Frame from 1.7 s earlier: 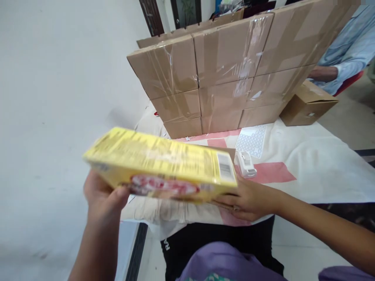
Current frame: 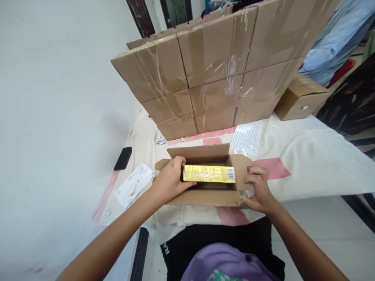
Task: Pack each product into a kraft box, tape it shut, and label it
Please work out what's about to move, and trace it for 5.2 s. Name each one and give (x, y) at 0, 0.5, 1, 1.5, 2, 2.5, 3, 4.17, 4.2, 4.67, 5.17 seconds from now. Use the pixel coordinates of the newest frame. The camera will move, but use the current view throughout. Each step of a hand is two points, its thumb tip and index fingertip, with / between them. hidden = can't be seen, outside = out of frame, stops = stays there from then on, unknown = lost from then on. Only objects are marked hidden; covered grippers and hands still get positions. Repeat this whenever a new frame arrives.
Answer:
yellow product carton: (209, 174) (200, 176) (196, 170) (196, 168) (191, 151) stops
long kraft box: (202, 178) (201, 179) (201, 176) (200, 174) (197, 167) (196, 165) (197, 166) (198, 165) (198, 165) (195, 154) (191, 155)
left hand: (193, 183)/(187, 167) (180, 175)/(184, 166) (178, 174)/(180, 166) (181, 174)/(183, 163) (159, 188)/(164, 162) (174, 169)/(164, 150) (176, 166)/(174, 168) (214, 180)/(213, 165) (214, 179)/(213, 164) (212, 163)/(206, 148) (270, 179)/(264, 160)
right hand: (237, 192)/(244, 183) (233, 190)/(241, 182) (231, 186)/(238, 177) (224, 184)/(233, 162) (222, 179)/(218, 168) (219, 167)/(228, 143) (223, 165)/(217, 162) (231, 166)/(220, 157) (234, 165)/(224, 156) (254, 158)/(246, 166) (268, 166)/(268, 151)

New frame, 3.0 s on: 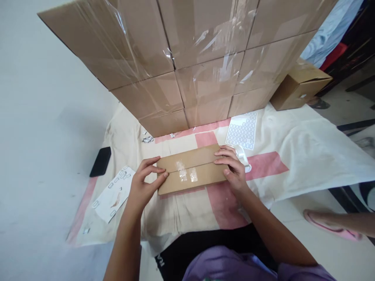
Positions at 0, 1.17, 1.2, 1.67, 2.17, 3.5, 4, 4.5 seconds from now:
long kraft box: (190, 169) (192, 169) (192, 169) (187, 154) (183, 156) stops
left hand: (165, 172)/(162, 174) (212, 186)/(210, 168) (211, 184)/(210, 167) (208, 164)/(201, 148) (274, 180)/(266, 158) (253, 168)/(249, 151) (252, 167)/(244, 144) (254, 168)/(247, 145)
right hand: (223, 169)/(214, 164) (232, 169)/(218, 159) (235, 168)/(223, 158) (254, 156)/(245, 163) (268, 163)/(268, 147) (248, 151)/(239, 158) (249, 153)/(244, 159) unknown

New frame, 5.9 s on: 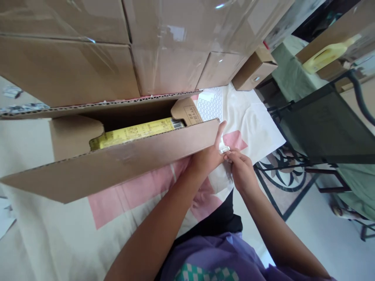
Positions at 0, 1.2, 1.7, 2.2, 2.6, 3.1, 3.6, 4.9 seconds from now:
long kraft box: (126, 148) (126, 148) (126, 148) (126, 148) (126, 148) (126, 148) (126, 148) (142, 125)
strip of clear tape: hidden hidden hidden hidden hidden (233, 150) (246, 155) (112, 11)
left hand: (225, 147)/(225, 122) (226, 147)/(222, 123) (225, 142)/(222, 124) (222, 142)/(224, 124) (222, 144)/(224, 123) (229, 152)/(232, 134) (277, 157)/(268, 151) unknown
right hand: (226, 152)/(226, 160) (227, 152)/(228, 161) (225, 151)/(227, 161) (222, 151)/(224, 163) (222, 152)/(224, 164) (240, 154)/(239, 150) (253, 160)/(246, 156) (166, 122)/(158, 94)

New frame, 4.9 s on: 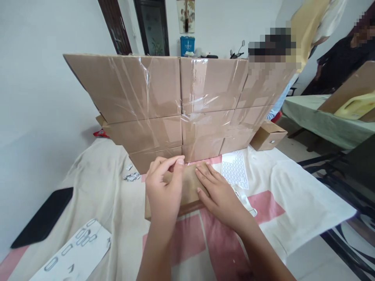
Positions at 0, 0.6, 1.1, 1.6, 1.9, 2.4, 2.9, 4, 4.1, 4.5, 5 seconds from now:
strip of clear tape: (186, 164) (173, 174) (175, 184) (175, 185) (175, 186) (174, 186) (175, 185) (174, 186) (173, 186) stops
left hand: (180, 160)/(184, 159) (175, 170)/(169, 158) (174, 173)/(172, 178) (172, 178)/(174, 171) (173, 184)/(177, 174) (171, 187)/(176, 175) (171, 187)/(176, 169) (169, 184)/(173, 167) (167, 184)/(173, 167) (167, 186)/(174, 167) (167, 178)/(174, 167)

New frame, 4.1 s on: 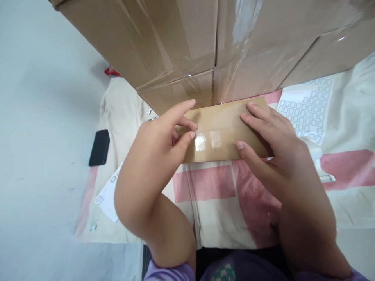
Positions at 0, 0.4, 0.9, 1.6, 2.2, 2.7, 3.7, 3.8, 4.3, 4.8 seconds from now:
long kraft box: (220, 133) (219, 132) (218, 133) (218, 133) (218, 132) (217, 133) (214, 138) (215, 137) (209, 131) (209, 131)
sheet of blue-bordered labels: (305, 109) (305, 109) (305, 109) (305, 109) (305, 109) (305, 109) (305, 109) (305, 109) (321, 93) (313, 97)
strip of clear tape: (200, 140) (198, 141) (194, 142) (195, 141) (198, 138) (200, 136) (215, 128) stops
left hand: (190, 133)/(199, 106) (191, 136)/(201, 106) (189, 125)/(202, 104) (191, 122)/(208, 108) (196, 125)/(205, 108) (204, 133)/(194, 116) (204, 117)/(195, 116) (217, 125)/(201, 110) outside (304, 120)/(292, 95)

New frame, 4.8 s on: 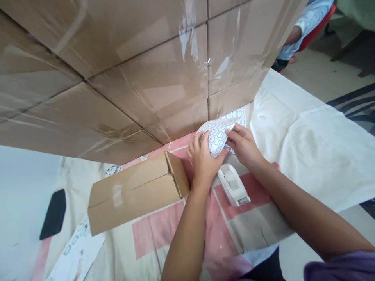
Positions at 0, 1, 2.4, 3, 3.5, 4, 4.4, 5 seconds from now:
sheet of blue-bordered labels: (221, 133) (228, 132) (229, 131) (222, 135) (225, 132) (226, 137) (231, 131) (221, 143)
left hand: (225, 148)/(210, 132) (215, 146)/(213, 135) (204, 141)/(210, 138) (193, 139)/(196, 143) (192, 138)/(197, 145) (192, 138)/(198, 146) (194, 138)/(200, 147) (206, 140)/(204, 143)
right hand: (224, 130)/(224, 132) (213, 141)/(212, 149) (214, 144)/(214, 151) (222, 137)/(227, 145) (232, 129)/(244, 131) (231, 124)/(242, 128) (234, 133)/(246, 129) (221, 140)/(221, 123)

